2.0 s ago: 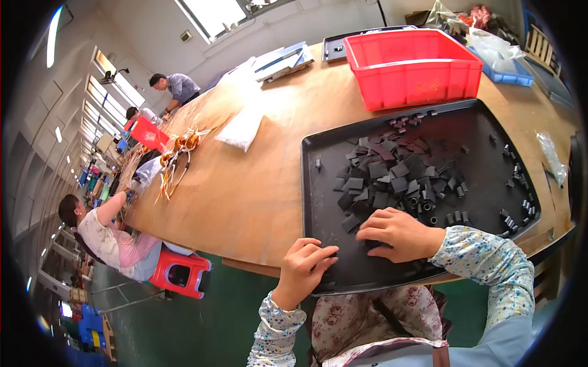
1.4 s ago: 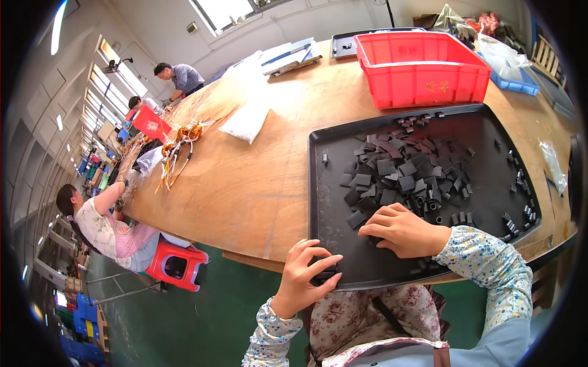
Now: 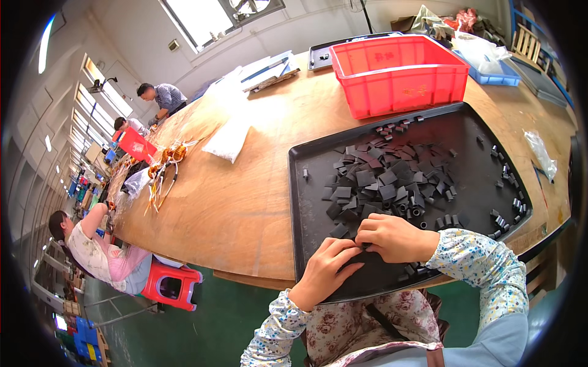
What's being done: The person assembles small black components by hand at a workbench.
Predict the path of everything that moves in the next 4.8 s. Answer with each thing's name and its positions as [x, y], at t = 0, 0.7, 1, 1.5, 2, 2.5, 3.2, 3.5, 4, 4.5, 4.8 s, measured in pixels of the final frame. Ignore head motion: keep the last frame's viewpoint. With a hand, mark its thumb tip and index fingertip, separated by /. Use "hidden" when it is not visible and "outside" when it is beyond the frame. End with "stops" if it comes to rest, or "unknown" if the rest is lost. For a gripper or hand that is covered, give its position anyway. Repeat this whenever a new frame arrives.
black rubber sleeve: [354, 246] [335, 244] [341, 246] [345, 250] [350, 248] [316, 274] [316, 288] hidden hidden hidden hidden
small dark cylindrical core: hidden [361, 229] [352, 239] [350, 246] [351, 248] hidden hidden hidden hidden hidden hidden
black rubber sleeve: hidden hidden hidden hidden hidden hidden [328, 236] [338, 229] [342, 238] stops
left hand: [360, 267]/[360, 249] [342, 246]/[338, 246] [347, 253]/[340, 253] [349, 258]/[351, 246] [348, 254]/[353, 246] [319, 271]/[323, 262] [327, 246]/[324, 230] [340, 235]/[334, 221] [343, 247]/[336, 247] [342, 250]/[338, 239] [337, 244]/[337, 237]
right hand: [367, 249]/[360, 242] [364, 234]/[364, 220] [359, 239]/[356, 234] [356, 244]/[353, 241] [361, 249]/[355, 246] [354, 241]/[351, 238] [352, 239]/[340, 231] [345, 220]/[342, 215] [367, 239]/[362, 234] [347, 239]/[342, 231] [349, 240]/[336, 232]

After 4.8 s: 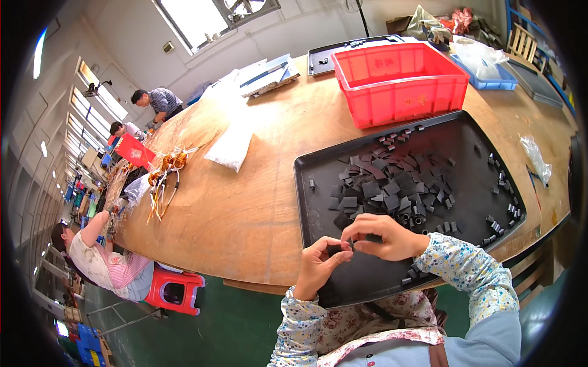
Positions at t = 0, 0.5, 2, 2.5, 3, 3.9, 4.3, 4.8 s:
left hand: [346, 251]/[345, 244] [342, 249]/[330, 255] [351, 255]/[351, 244] [352, 256]/[346, 234] [350, 256]/[346, 236] [353, 256]/[351, 239] [355, 256]/[354, 244] [351, 251]/[349, 238]
right hand: [358, 248]/[346, 241] [358, 245]/[357, 239] [354, 237]/[352, 234] [354, 244]/[352, 241] [352, 240]/[349, 243] [356, 247]/[355, 249] [362, 250]/[362, 249] [355, 243]/[355, 245]

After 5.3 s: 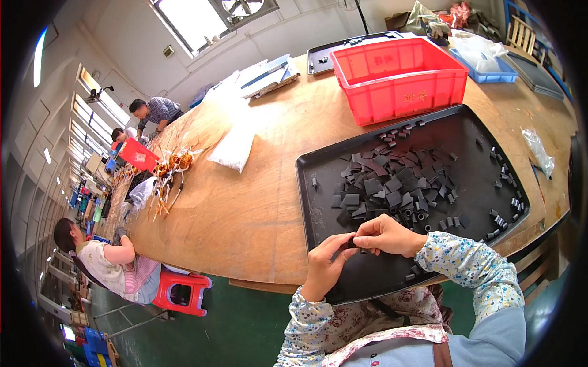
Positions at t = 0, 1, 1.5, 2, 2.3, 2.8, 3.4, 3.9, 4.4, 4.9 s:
black rubber sleeve: [351, 243] [345, 239] [343, 241] [351, 247] [350, 246] [351, 248] [350, 249] [344, 247] [329, 277] [326, 275]
left hand: [354, 249]/[352, 234] [351, 248]/[346, 229] [342, 244]/[342, 230] [352, 251]/[351, 239] [350, 250]/[349, 237] [350, 254]/[351, 246] [350, 256]/[352, 245] [342, 251]/[344, 241] [325, 272]/[330, 264] [333, 293]/[327, 272]
right hand: [354, 241]/[356, 249] [357, 232]/[352, 231] [359, 245]/[338, 232] [366, 246]/[352, 245] [365, 246]/[352, 244] [356, 237]/[354, 227] [358, 245]/[356, 238] [358, 240]/[354, 236] [360, 300]/[347, 297] [361, 259]/[352, 253]

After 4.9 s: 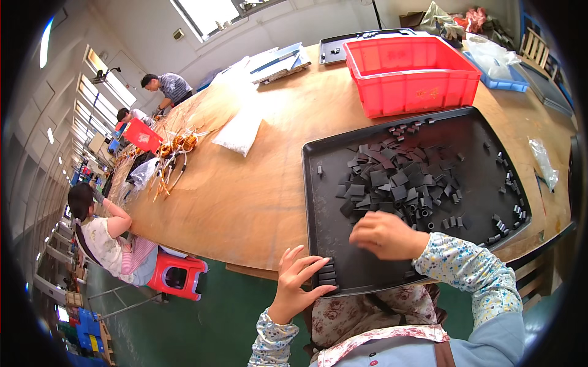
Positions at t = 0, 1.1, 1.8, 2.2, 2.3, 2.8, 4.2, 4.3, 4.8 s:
black rubber sleeve: hidden [358, 223] [354, 227] [357, 234] [357, 233] [360, 237] [329, 257] [328, 256] [328, 262]
left hand: [332, 285]/[327, 262] [359, 231]/[355, 223] [358, 234]/[355, 225] [360, 241]/[358, 231] [361, 242]/[360, 229] [362, 244]/[360, 234] [332, 249]/[331, 245] [331, 246]/[329, 243] [346, 209]/[343, 201]
right hand: [362, 251]/[354, 244] [367, 220]/[366, 211] [385, 205]/[383, 198] [388, 245]/[384, 234] [389, 249]/[384, 238] [366, 233]/[360, 228] [362, 223]/[357, 211] [362, 224]/[356, 213] [365, 230]/[360, 220]

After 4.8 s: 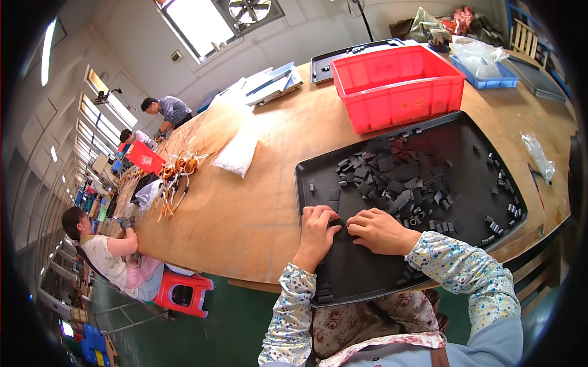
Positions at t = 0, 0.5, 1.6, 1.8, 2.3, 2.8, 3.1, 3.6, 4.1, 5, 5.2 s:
black rubber sleeve: [335, 223] [336, 221] [344, 235] [324, 256] hidden hidden hidden hidden hidden hidden hidden
black rubber sleeve: hidden hidden hidden hidden hidden [343, 231] [349, 233] [350, 237] stops
left hand: [338, 223]/[335, 216] [341, 223]/[337, 220] [344, 241]/[346, 230] [325, 253]/[329, 245] [339, 244]/[337, 232] [348, 237]/[348, 234] [356, 239]/[350, 232] [353, 244]/[353, 231] stops
right hand: [357, 243]/[351, 233] [364, 237]/[348, 233] [364, 217]/[357, 203] [371, 205]/[368, 193] [376, 198]/[377, 194] [374, 203]/[375, 192] [372, 213]/[374, 207] [359, 239]/[355, 233] [359, 241]/[352, 238] [356, 231]/[358, 229] [356, 239]/[356, 233]

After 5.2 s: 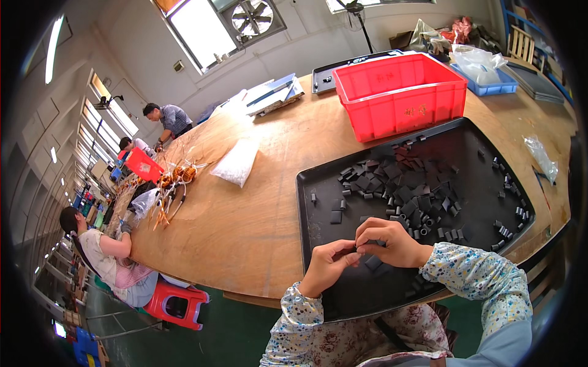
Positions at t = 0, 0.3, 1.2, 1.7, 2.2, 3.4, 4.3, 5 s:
black rubber sleeve: [356, 250] [336, 241] [318, 266] hidden hidden hidden hidden hidden
left hand: [357, 255]/[360, 245] [338, 247]/[340, 235] [322, 207]/[318, 194] [353, 240]/[361, 225] [359, 252]/[351, 233] [372, 257]/[366, 242] [355, 248]/[345, 251] [363, 257]/[361, 250]
right hand: [360, 250]/[361, 244] [363, 242]/[360, 234] [364, 239]/[361, 237] [371, 229]/[366, 225] [367, 247]/[359, 241] [371, 229]/[374, 221] [362, 262]/[364, 263] [362, 249]/[362, 242]

